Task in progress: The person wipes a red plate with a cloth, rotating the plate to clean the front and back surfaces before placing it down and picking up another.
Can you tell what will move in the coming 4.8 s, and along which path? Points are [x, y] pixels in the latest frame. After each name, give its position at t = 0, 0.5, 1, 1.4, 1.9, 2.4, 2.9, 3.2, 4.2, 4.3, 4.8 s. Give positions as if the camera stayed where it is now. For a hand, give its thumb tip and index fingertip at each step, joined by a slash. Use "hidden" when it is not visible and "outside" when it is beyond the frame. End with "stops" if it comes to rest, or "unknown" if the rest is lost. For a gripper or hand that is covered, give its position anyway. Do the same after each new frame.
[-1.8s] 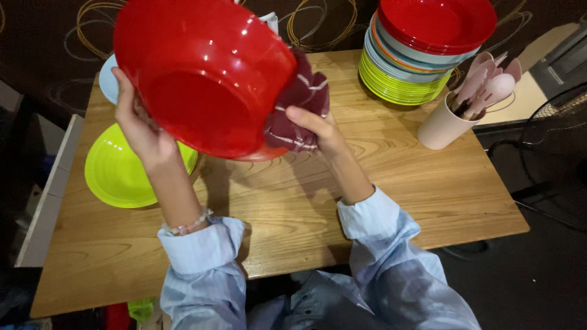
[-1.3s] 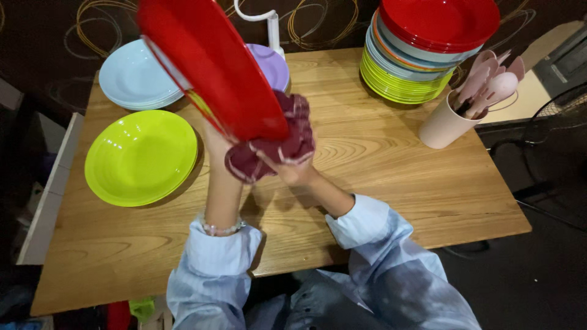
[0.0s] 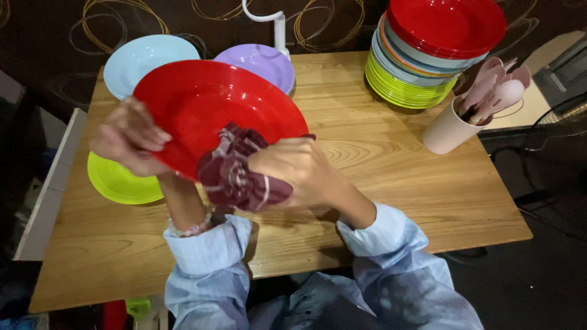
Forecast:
red plastic plate: [218, 119] [226, 162] [274, 208] [320, 182] [310, 165] [313, 167] [310, 165] [308, 164] [302, 158] stops
maroon checked cloth: [240, 172] [306, 176] [342, 127] [355, 90] [354, 107] [320, 125] [296, 135] [295, 134] [278, 147] [278, 152] [297, 174]
left hand: [98, 129]/[147, 146] [118, 134]/[80, 84] [235, 83]/[238, 124] [294, 124]/[289, 148] [278, 146]/[270, 154] [309, 201]/[301, 198] [310, 202]/[299, 202] [310, 200]/[298, 202] [316, 204]/[291, 199] [314, 202]/[293, 196] [310, 200]/[292, 175]
right hand: [255, 203]/[254, 167] [335, 203]/[306, 174] [359, 145]/[342, 100] [337, 110]/[369, 49] [346, 84]/[369, 69] [303, 106]/[326, 94] [278, 134]/[287, 106] [276, 132]/[287, 105] [276, 158]/[272, 125] [279, 165]/[272, 142] [292, 179]/[276, 165]

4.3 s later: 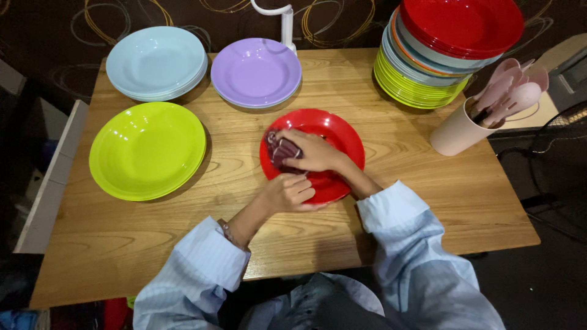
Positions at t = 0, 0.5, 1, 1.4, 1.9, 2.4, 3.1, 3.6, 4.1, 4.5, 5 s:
red plastic plate: [312, 157] [310, 154] [313, 152] [308, 153] [315, 160] [314, 160] [316, 160] [321, 168] [318, 163] [319, 161] [314, 159]
maroon checked cloth: [286, 151] [305, 174] [319, 176] [345, 169] [308, 137] [294, 150] [365, 146] [315, 184] [299, 142] [329, 129] [320, 129]
left hand: [323, 203]/[301, 197] [318, 201]/[301, 175] [319, 201]/[307, 154] [318, 202]/[299, 183] [318, 208]/[301, 191] [318, 209]/[302, 187] [320, 208]/[299, 188] [315, 218]/[309, 193] [323, 208]/[300, 206] [326, 209]/[302, 202] [322, 207]/[300, 197]
right hand: [287, 164]/[281, 140] [301, 179]/[284, 164] [319, 188]/[306, 173] [343, 176]/[332, 157] [302, 150]/[300, 117] [293, 166]/[279, 139] [357, 141]/[354, 131] [305, 189]/[288, 169] [297, 146]/[291, 118] [327, 127]/[326, 101] [315, 131]/[315, 104]

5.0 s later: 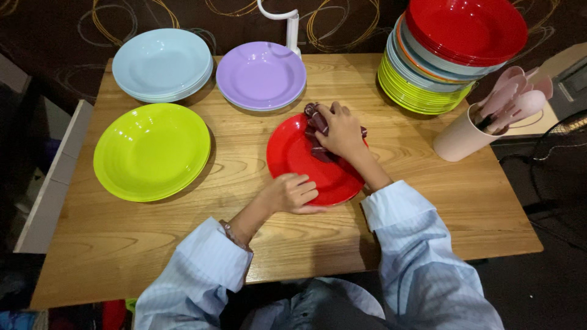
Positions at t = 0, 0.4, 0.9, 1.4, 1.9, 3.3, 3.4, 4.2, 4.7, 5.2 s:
red plastic plate: [317, 160] [315, 158] [312, 156] [309, 155] [317, 168] [313, 159] [313, 159] [313, 161] [299, 151] [293, 144]
maroon checked cloth: [323, 131] [314, 132] [313, 175] [361, 175] [307, 142] [306, 173] [322, 180] [302, 158] [352, 175] [369, 163]
left hand: [325, 208]/[303, 198] [323, 208]/[299, 199] [319, 200]/[295, 183] [321, 202]/[297, 191] [329, 217]/[303, 214] [328, 206]/[299, 203] [326, 203]/[298, 202] [322, 206]/[298, 204] [316, 196]/[295, 185] [305, 188]/[288, 174]
right hand: [317, 133]/[318, 106] [310, 134]/[314, 107] [304, 178]/[294, 165] [343, 173]/[341, 154] [306, 146]/[302, 118] [299, 176]/[289, 157] [310, 183]/[298, 167] [297, 162]/[289, 140] [340, 175]/[330, 157] [363, 159]/[358, 135]

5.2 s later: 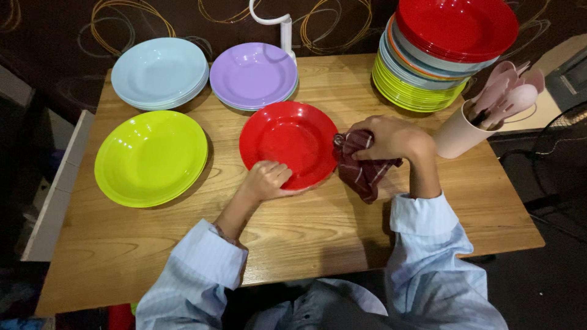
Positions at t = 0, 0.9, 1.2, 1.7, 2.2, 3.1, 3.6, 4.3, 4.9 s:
red plastic plate: [289, 146] [283, 146] [279, 146] [276, 144] [268, 145] [262, 150] stops
maroon checked cloth: [363, 162] [410, 87] [414, 76] [421, 64] [427, 72] [400, 122] [431, 115] [413, 121] [425, 114]
red plastic plate: [457, 22] [457, 22] [457, 22] [458, 19] [429, 25] [389, 84] [414, 81] [395, 86] [408, 84]
left hand: [301, 188]/[284, 175] [289, 192]/[283, 167] [274, 194]/[265, 170] [267, 193]/[265, 163] [253, 191]/[248, 159] [241, 192]/[237, 169] [202, 163]/[183, 158] [206, 170]/[183, 161] [199, 172]/[181, 162]
right hand: [356, 159]/[351, 135] [411, 91]/[427, 69] [421, 78]/[438, 56] [427, 69]/[449, 41] [435, 72]/[467, 42] [414, 121]/[431, 82] [442, 114]/[471, 72] [426, 117]/[448, 73] [436, 114]/[463, 71]

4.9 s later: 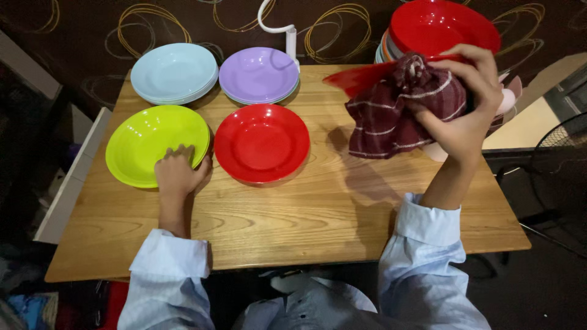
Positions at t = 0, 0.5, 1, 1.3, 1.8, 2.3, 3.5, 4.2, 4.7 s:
maroon checked cloth: [404, 105] [383, 113] [345, 145] [457, 82] [314, 124] [308, 142] [303, 137] [285, 138] [273, 152]
red plastic plate: [387, 77] [365, 83] [309, 110] [266, 104] [251, 126] [257, 121] [260, 65] [257, 114] [209, 146]
left hand: [207, 158]/[193, 149] [257, 125]/[247, 110] [298, 95]/[279, 107] [275, 91]/[238, 116] [280, 111]/[261, 128] [286, 118]/[263, 133] [237, 95]/[256, 82] [238, 91]/[232, 117] [145, 84]/[165, 98]
right hand: [413, 105]/[434, 68] [396, 112]/[410, 75] [368, 142]/[366, 95] [490, 86]/[511, 46] [305, 137]/[310, 80] [296, 152]/[298, 127] [303, 128]/[319, 112] [279, 155]/[286, 123] [287, 172]/[284, 159]

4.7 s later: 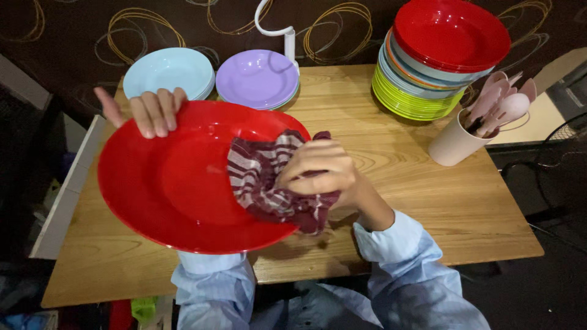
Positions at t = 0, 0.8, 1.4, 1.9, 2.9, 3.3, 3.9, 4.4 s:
maroon checked cloth: [278, 181] [346, 103] [283, 130] [267, 180] [285, 155] [266, 237] [293, 166] [357, 156]
red plastic plate: [207, 176] [265, 187] [289, 184] [267, 173] [288, 199] [254, 188] [308, 184] [249, 138]
left hand: [131, 111]/[155, 125] [206, 111]/[221, 130] [246, 132]/[243, 151] [233, 120]/[228, 130] [244, 110]/[246, 139] [217, 96]/[221, 131] [267, 103]/[259, 128] [165, 91]/[172, 118]
right hand: [296, 202]/[291, 187] [336, 112]/[380, 63] [279, 141]/[279, 108] [261, 193]/[250, 160] [280, 170]/[268, 142] [261, 255]/[243, 231] [281, 168]/[276, 141] [357, 172]/[342, 135]

